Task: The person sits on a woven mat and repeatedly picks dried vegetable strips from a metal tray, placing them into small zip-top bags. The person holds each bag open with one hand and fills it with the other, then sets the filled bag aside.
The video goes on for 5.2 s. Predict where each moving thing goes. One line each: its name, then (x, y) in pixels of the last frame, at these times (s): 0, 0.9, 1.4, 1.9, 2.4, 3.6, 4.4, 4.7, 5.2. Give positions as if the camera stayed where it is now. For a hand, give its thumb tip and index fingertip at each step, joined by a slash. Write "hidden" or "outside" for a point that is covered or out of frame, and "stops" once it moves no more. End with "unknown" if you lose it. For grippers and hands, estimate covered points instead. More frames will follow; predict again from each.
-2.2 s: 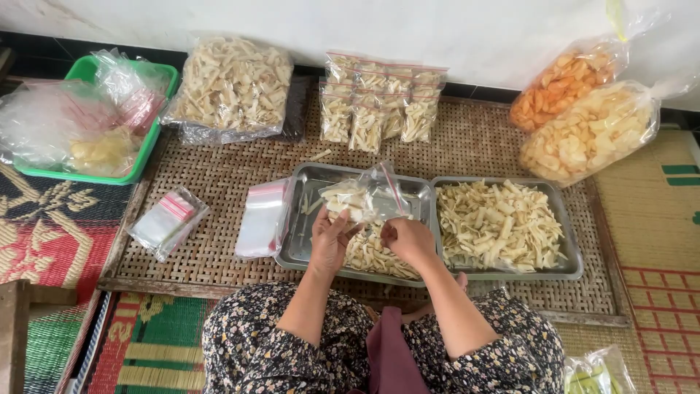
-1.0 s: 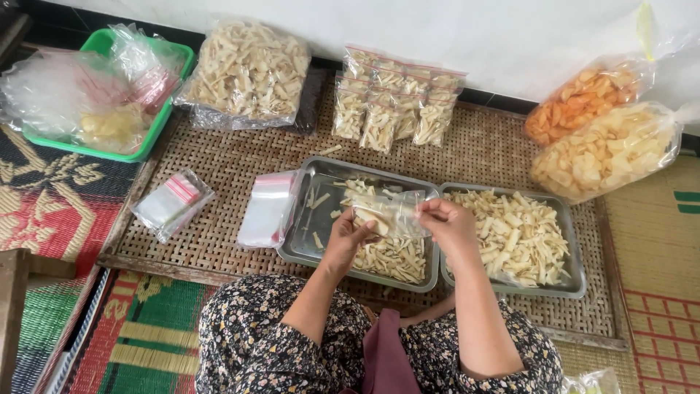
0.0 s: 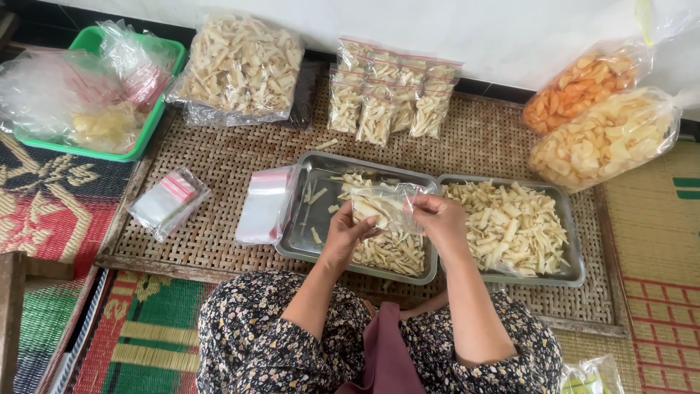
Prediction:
short pale dried strip: hidden hidden hidden hidden hidden (426, 207) (419, 194) hidden hidden
left hand: (378, 217)/(372, 202) (373, 219)/(366, 207) (376, 217)/(371, 209) (365, 211)/(363, 203) (362, 212)/(361, 201) (362, 211)/(359, 203) (372, 217)/(365, 206) (376, 222)/(372, 209) (382, 222)/(377, 212)
right hand: (409, 209)/(408, 201) (412, 206)/(406, 204) (413, 203)/(407, 207) (391, 246)/(392, 226) (393, 239)/(392, 231) (430, 201)/(430, 199) (427, 199)/(432, 196) (406, 219)/(411, 211) (397, 216)/(404, 211)

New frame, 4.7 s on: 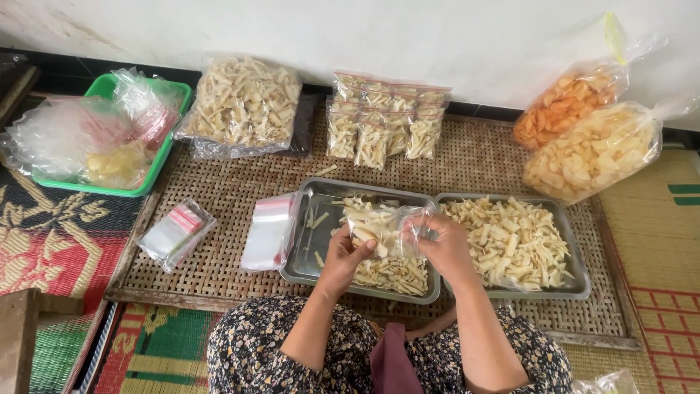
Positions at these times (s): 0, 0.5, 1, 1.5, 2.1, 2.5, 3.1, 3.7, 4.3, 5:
small clear zip-top bag of dried strips: (385, 229) (385, 229) (378, 228) (370, 217) (371, 216) (370, 215) (370, 216) (385, 237) (383, 236) (376, 222)
thin pale dried strip: hidden hidden hidden hidden hidden hidden (413, 210) (398, 232) hidden hidden
left hand: (376, 241)/(371, 229) (381, 240)/(376, 231) (365, 233)/(367, 228) (348, 227)/(348, 222) (348, 227)/(349, 221) (346, 227)/(346, 219) (349, 227)/(350, 221) (378, 242)/(375, 233) (373, 239)/(375, 236) (363, 232)/(367, 228)
right hand: (404, 236)/(408, 229) (394, 234)/(401, 228) (405, 240)/(395, 236) (396, 256)/(404, 245) (395, 258)/(395, 255) (392, 258)/(396, 249) (422, 216)/(424, 211) (403, 242)/(405, 236) (407, 229)/(397, 223) (395, 230)/(394, 217)

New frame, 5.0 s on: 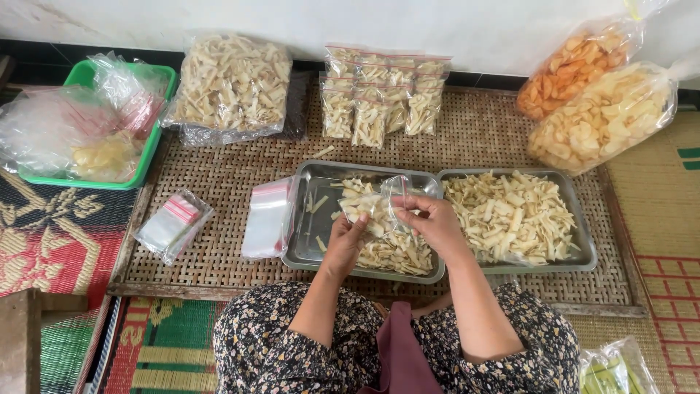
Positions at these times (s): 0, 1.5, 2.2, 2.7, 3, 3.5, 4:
yellowish dried strip: hidden (413, 197) (394, 202) hidden hidden hidden hidden
right hand: (395, 213)/(394, 199) (419, 195)/(423, 191) (392, 212)/(397, 206) (394, 207)/(402, 209) (403, 214)/(404, 217) (412, 206)/(409, 205) (404, 252)/(398, 241)

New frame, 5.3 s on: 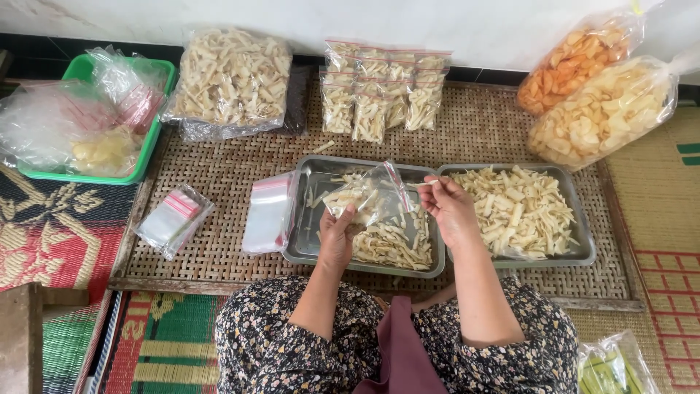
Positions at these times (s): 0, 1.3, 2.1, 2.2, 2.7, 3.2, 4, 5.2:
small clear zip-top bag of dried strips: (366, 195) (376, 206) (375, 206) (375, 206) (371, 209) (372, 209) (374, 205) (367, 192)
thin pale dried strip: (420, 184) (392, 203) hidden hidden hidden hidden hidden hidden
left hand: (353, 206)/(349, 201) (374, 212)/(367, 206) (379, 215)/(373, 203) (379, 216)/(374, 205) (376, 213)/(369, 207) (370, 211)/(365, 207) (366, 213)/(359, 205) (358, 203)/(341, 197)
right hand: (436, 184)/(427, 178) (399, 209)/(401, 204) (393, 209)/(395, 207) (391, 210)/(393, 208) (394, 211)/(394, 212) (392, 209)/(395, 210) (411, 193)/(407, 193) (387, 237)/(389, 231)

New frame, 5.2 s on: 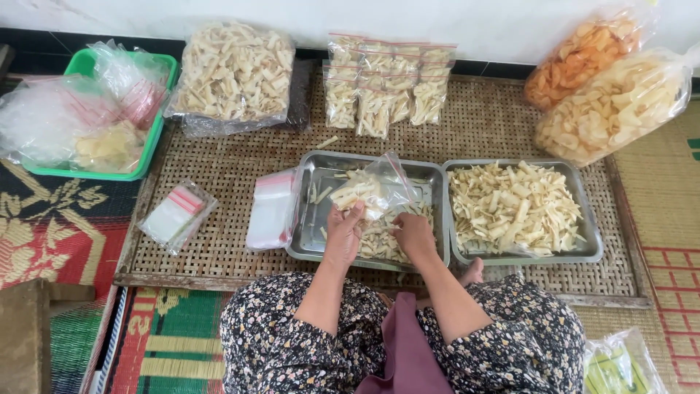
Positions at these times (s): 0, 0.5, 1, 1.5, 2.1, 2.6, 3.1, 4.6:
small clear zip-top bag of dried strips: (372, 189) (372, 192) (377, 193) (382, 194) (387, 196) (387, 206) (385, 195) (375, 186)
short pale dried strip: hidden hidden hidden (421, 182) (405, 191) hidden hidden hidden
left hand: (364, 201)/(345, 195) (361, 207)/(353, 194) (367, 205)/(360, 195) (363, 205)/(362, 204) (378, 204)/(372, 198) (396, 220)/(389, 204) (373, 206)/(366, 194) (365, 209)/(360, 198)
right hand: (392, 234)/(394, 228) (394, 236)/(393, 237) (410, 206)/(410, 208) (425, 185)/(428, 180) (421, 201)/(416, 192) (402, 208)/(404, 198) (434, 178)/(432, 172) (401, 219)/(399, 213)

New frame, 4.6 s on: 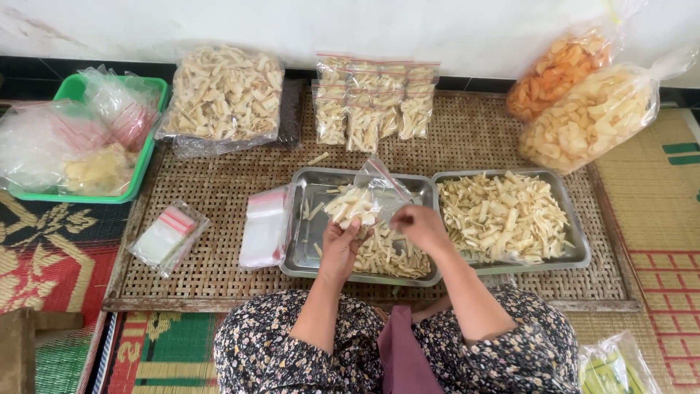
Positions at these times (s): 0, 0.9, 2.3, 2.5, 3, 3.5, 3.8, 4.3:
long cream dried strip: hidden hidden hidden hidden (409, 191) (411, 184) (392, 202) (391, 211)
left hand: (357, 222)/(352, 210) (370, 224)/(363, 214) (347, 214)/(343, 208) (346, 213)/(342, 210) (348, 214)/(343, 212) (352, 213)/(346, 211) (359, 213)/(353, 209) (351, 210)/(358, 208)
right hand: (393, 230)/(391, 225) (408, 212)/(405, 205) (398, 252)/(397, 247) (397, 242)/(392, 241) (421, 190)/(419, 184) (425, 187)/(427, 182) (401, 203)/(403, 198) (407, 211)/(404, 205)

